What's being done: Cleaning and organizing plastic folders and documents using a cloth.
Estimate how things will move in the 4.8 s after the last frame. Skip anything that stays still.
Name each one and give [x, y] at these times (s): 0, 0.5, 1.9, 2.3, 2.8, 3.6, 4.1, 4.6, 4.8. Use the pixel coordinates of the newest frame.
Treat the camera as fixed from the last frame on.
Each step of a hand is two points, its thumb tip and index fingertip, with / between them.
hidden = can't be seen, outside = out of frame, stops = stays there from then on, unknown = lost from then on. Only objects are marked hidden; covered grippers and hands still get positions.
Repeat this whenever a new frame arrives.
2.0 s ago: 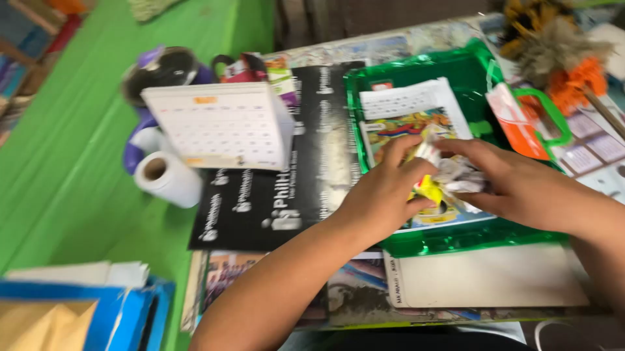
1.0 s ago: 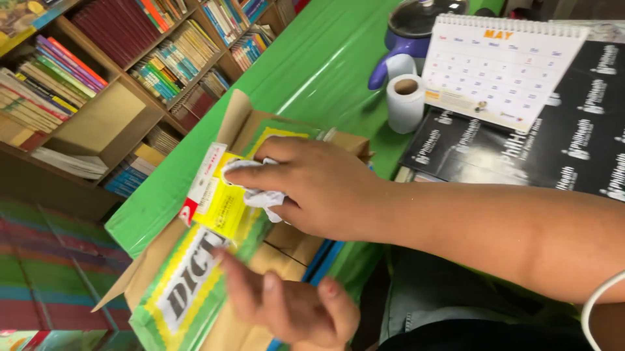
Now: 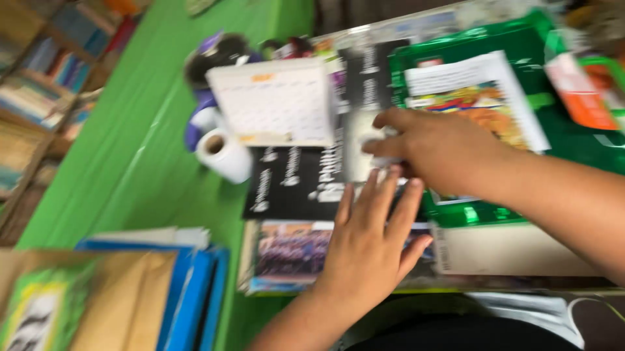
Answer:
crumpled white cloth: [383, 148] [522, 90] [482, 141] [477, 152] [480, 142] [586, 80] [541, 119] [492, 153] [480, 168]
spiral notebook with colorful front and white back: [469, 119] [469, 119] [493, 165] [495, 166] [494, 164] [528, 44] [512, 163] [516, 179] [516, 171]
left hand: [429, 236]/[418, 182] [529, 152]/[518, 119] [448, 123]/[449, 113] [448, 122]/[449, 112] [457, 119]/[447, 112] [484, 38]/[443, 51] [525, 238]/[535, 229] [546, 260]/[551, 253] [568, 253]/[563, 251]
right hand: [406, 168]/[365, 151] [521, 100]/[510, 74] [483, 170]/[468, 150] [495, 177]/[465, 158] [501, 176]/[465, 146] [586, 82]/[577, 58] [539, 120]/[519, 106] [501, 174]/[485, 161] [498, 189]/[471, 181]

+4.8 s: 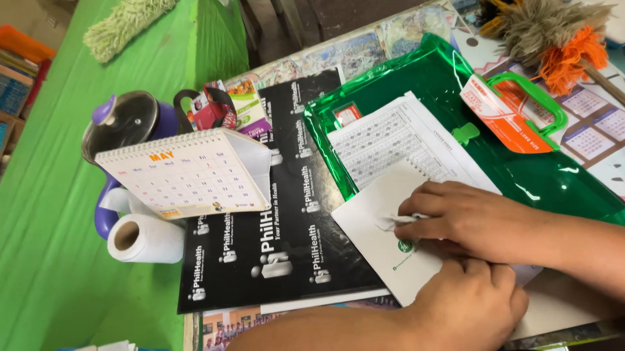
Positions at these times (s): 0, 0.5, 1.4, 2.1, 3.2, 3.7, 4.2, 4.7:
crumpled white cloth: [402, 220] [405, 232] [418, 196] [378, 265] [426, 190] [457, 155] [542, 85] [426, 185]
spiral notebook with colorful front and white back: [425, 242] [432, 261] [445, 258] [435, 247] [442, 256] [417, 261] [429, 185] [430, 205]
left hand: [505, 300]/[501, 295] [386, 170]/[372, 166] [393, 170]/[387, 172] [394, 171]/[388, 174] [417, 189]/[421, 155] [404, 205]/[379, 178] [383, 179]/[368, 183] [400, 169]/[391, 133]
right hand: [424, 242]/[396, 236] [423, 254]/[391, 240] [424, 218]/[402, 197] [408, 282]/[377, 271] [439, 212]/[435, 205] [464, 168]/[447, 155] [550, 79]/[539, 59] [433, 215]/[411, 200]

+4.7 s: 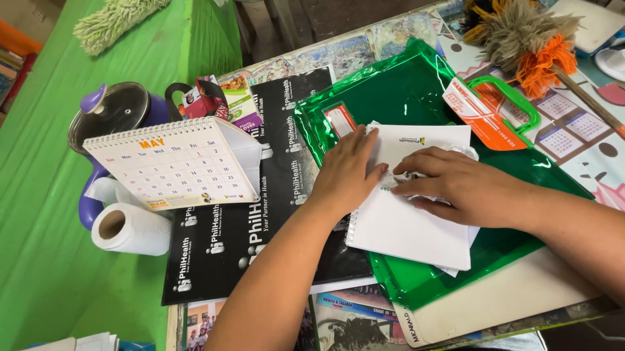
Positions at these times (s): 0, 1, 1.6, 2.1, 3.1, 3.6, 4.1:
crumpled white cloth: [408, 179] [392, 166] [367, 207] [362, 228] [382, 184] [378, 169] [379, 169]
spiral notebook with colorful front and white back: [412, 200] [411, 219] [408, 212] [406, 213] [404, 213] [403, 216] [406, 219]
left hand: [384, 165]/[375, 130] [364, 154]/[356, 151] [366, 151]/[352, 146] [367, 153]/[354, 145] [360, 151]/[352, 144] [358, 153]/[349, 151] [357, 153]/[349, 152]
right hand: [415, 208]/[394, 194] [394, 186]/[390, 164] [376, 241]/[358, 205] [368, 257]/[348, 227] [386, 203]/[366, 180] [388, 187]/[377, 172] [388, 186]/[376, 169]

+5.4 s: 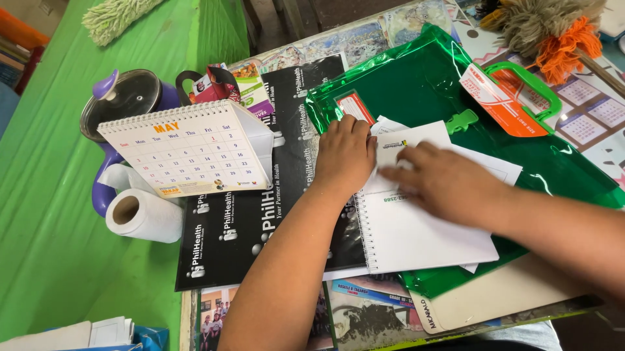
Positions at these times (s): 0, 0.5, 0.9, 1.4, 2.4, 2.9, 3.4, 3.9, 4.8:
crumpled white cloth: [398, 174] [397, 174] [378, 200] [376, 202] [405, 143] [410, 141] [400, 180] [405, 176] [405, 195]
spiral notebook with colorful front and white back: [420, 203] [418, 204] [418, 198] [416, 198] [419, 204] [420, 207] [417, 201] [419, 195] [390, 203]
left hand: [373, 140]/[364, 138] [373, 139]/[365, 137] [372, 141]/[364, 138] [372, 139]/[363, 134] [368, 138]/[362, 135] [369, 139]/[363, 134] [370, 139]/[364, 133] [375, 135]/[369, 124] [363, 233]/[349, 222]
right hand: [406, 195]/[386, 176] [407, 194]/[386, 176] [400, 218]/[377, 203] [398, 227]/[370, 202] [412, 167]/[392, 143] [420, 159]/[403, 139] [419, 202]/[399, 174] [419, 190]/[400, 168] [430, 226]/[406, 189]

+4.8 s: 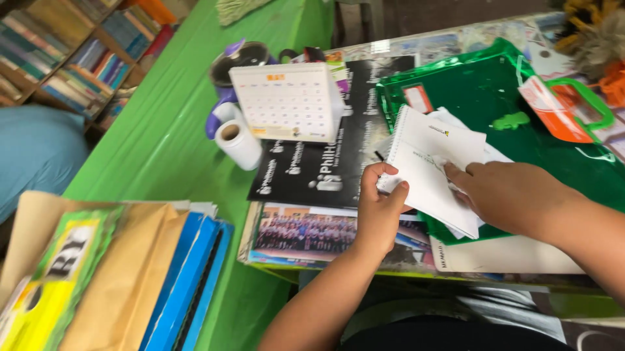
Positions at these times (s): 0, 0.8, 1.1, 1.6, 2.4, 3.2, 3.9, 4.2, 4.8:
crumpled white cloth: [446, 172] [141, 188] [63, 270] [123, 298] [476, 123] [436, 175] [415, 193] [419, 191] [475, 129]
spiral notebook with colorful front and white back: [432, 168] [70, 257] [57, 301] [48, 325] hidden hidden hidden hidden hidden
printed bubble answer sheets: [490, 154] hidden hidden hidden [452, 162] [450, 164] [459, 167] [459, 164] [473, 186]
left hand: [404, 185]/[395, 175] [263, 329]/[162, 338] [243, 330]/[225, 300] [277, 312]/[296, 294] [485, 238]/[500, 197] [464, 253]/[499, 226] [458, 263]/[500, 247] stops
right hand: [463, 199]/[449, 169] [189, 209]/[146, 191] [114, 282]/[72, 261] [197, 316]/[122, 293] [471, 141]/[462, 111] [459, 200]/[429, 173] [444, 201]/[418, 185] [441, 210]/[421, 193] [481, 165]/[447, 148]

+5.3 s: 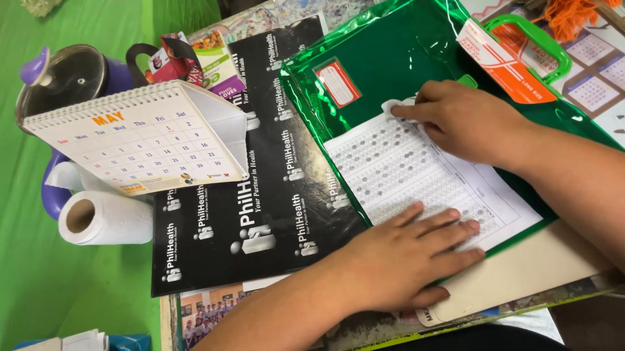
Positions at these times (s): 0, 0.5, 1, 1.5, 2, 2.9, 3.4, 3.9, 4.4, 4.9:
crumpled white cloth: [397, 106] [400, 115] [465, 102] [531, 45] [418, 132] [390, 157] [387, 172] [409, 160] [403, 125] [394, 154]
printed bubble answer sheets: [430, 183] [400, 173] [419, 162] [460, 221] [413, 172] [414, 189] [442, 211] [417, 190] [438, 181] [445, 182]
left hand: [442, 296]/[477, 253] [357, 239]/[389, 222] [389, 231]/[418, 193] [352, 181]/[356, 126] [372, 193]/[341, 163] [407, 229]/[378, 188] [436, 263]/[430, 218] [404, 206]/[365, 160] [414, 230]/[364, 170] [417, 258]/[381, 199]
right hand: [425, 121]/[389, 109] [426, 125]/[392, 116] [454, 81]/[427, 69] [545, 4]/[571, 10] [455, 135]/[407, 132] [435, 194]/[381, 170] [412, 179]/[390, 180] [448, 177]/[415, 168] [439, 136]/[407, 126] [399, 179]/[404, 171]

